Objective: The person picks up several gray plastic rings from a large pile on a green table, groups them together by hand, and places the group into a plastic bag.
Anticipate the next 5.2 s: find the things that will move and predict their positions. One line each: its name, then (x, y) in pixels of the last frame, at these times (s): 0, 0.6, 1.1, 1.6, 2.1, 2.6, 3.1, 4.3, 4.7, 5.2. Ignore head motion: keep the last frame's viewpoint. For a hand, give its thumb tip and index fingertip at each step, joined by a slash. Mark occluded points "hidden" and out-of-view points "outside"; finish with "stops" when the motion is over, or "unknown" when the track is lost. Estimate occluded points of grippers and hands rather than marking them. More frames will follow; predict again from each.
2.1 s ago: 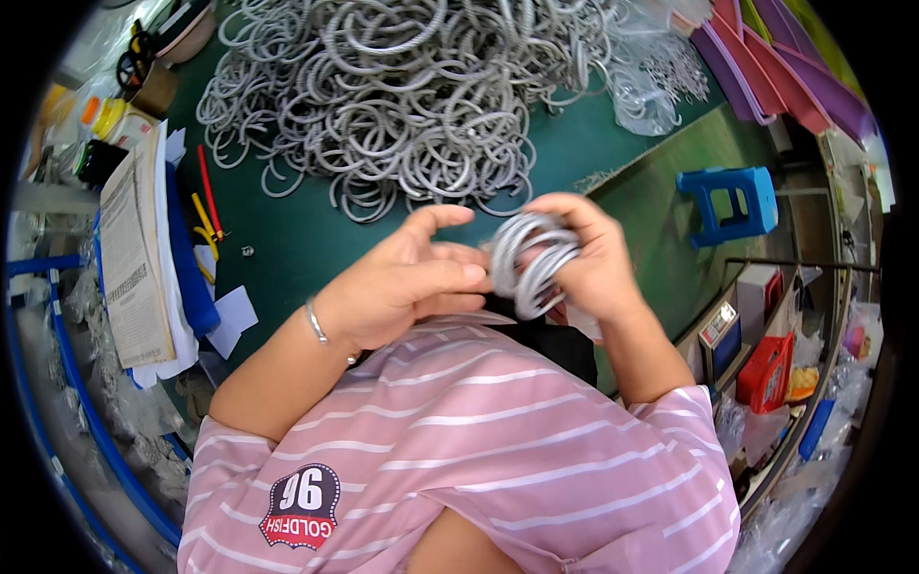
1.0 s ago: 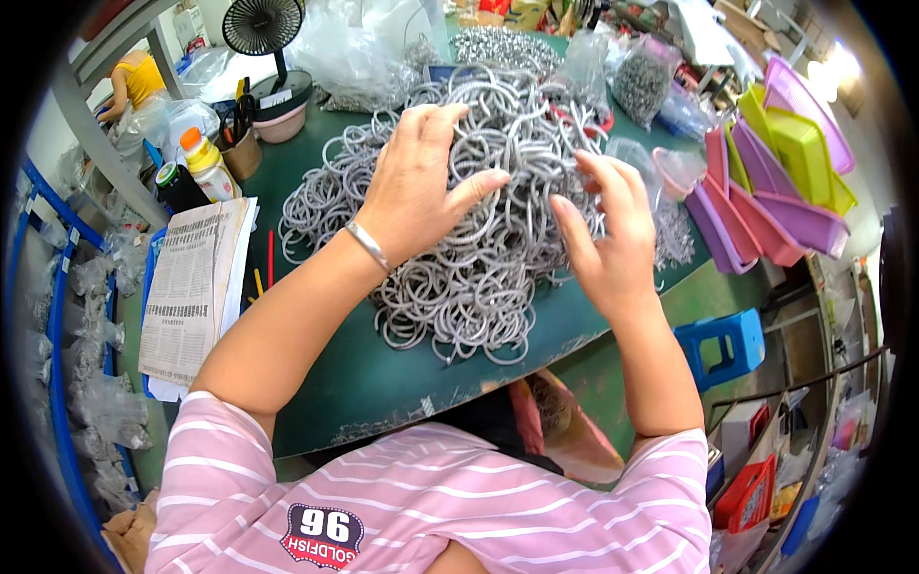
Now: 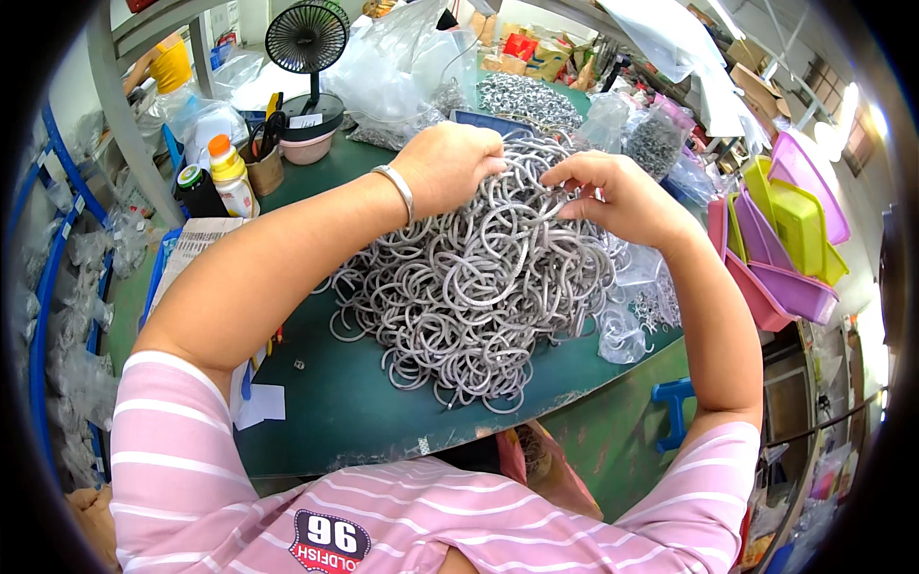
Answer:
small bunch of gray plastic rings: hidden hidden hidden hidden hidden hidden hidden hidden (528, 271) (515, 326)
left hand: (498, 164)/(490, 156) (519, 145)/(515, 144) (506, 151)/(504, 165) (534, 204)/(515, 194) (427, 152)/(411, 170) (511, 170)/(481, 173) (481, 146)/(471, 168) (460, 279)/(438, 288) (461, 246)/(442, 247) (444, 295)/(429, 298)
right hand: (561, 203)/(550, 180) (555, 156)/(559, 149) (569, 113)/(576, 117) (545, 134)/(557, 135) (550, 104)/(558, 108) (535, 184)/(564, 192) (589, 209)/(561, 190) (519, 299)/(520, 292) (539, 254)/(536, 251) (507, 288)/(513, 284)

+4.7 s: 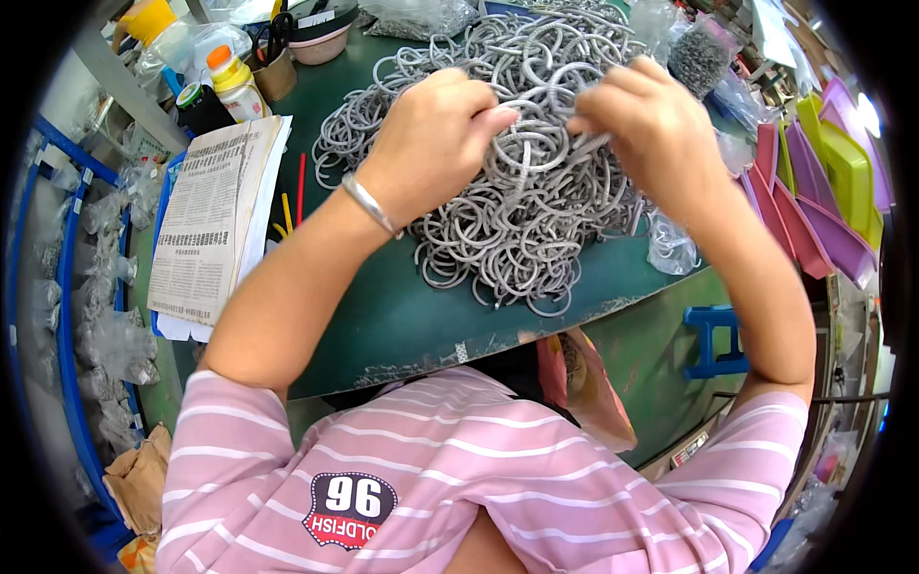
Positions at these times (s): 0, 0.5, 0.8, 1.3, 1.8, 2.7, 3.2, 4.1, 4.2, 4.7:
small bunch of gray plastic rings: (589, 143) (577, 206) (588, 195) hidden hidden (624, 195) (639, 150) (626, 279) (581, 294) (607, 274)
tangled cluster of gray plastic rings: (531, 132) (513, 142) (521, 155) (544, 150) (531, 100) (561, 152) (556, 148) hidden hidden hidden
left hand: (506, 112)/(482, 116) (487, 172)/(468, 176) (481, 172)/(469, 175) (509, 170)/(487, 166) (494, 110)/(487, 96) (510, 164)/(504, 149) (514, 154)/(510, 131) (448, 62)/(462, 43) (449, 51)/(466, 40) (381, 96)/(390, 93)
right hand: (602, 125)/(599, 121) (566, 160)/(575, 154) (604, 145)/(576, 119) (616, 189)/(600, 165) (580, 133)/(573, 128) (641, 147)/(644, 146) (637, 128)/(633, 141) (625, 212)/(613, 247) (581, 238)/(575, 263) (614, 246)/(604, 245)

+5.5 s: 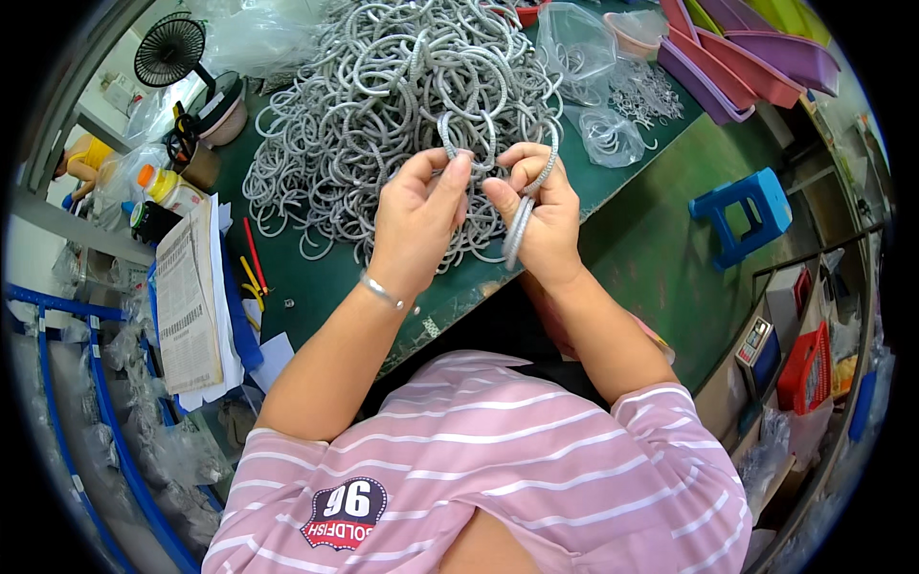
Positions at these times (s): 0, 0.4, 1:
small bunch of gray plastic rings: (521, 222) (632, 243) hidden
tangled cluster of gray plastic rings: (468, 122) (311, 70) (329, 107)
left hand: (465, 157)/(470, 161) outside/(293, 27) (291, 121)/(290, 171)
right hand: (487, 184)/(510, 191) (629, 180)/(606, 184) (605, 310)/(614, 289)

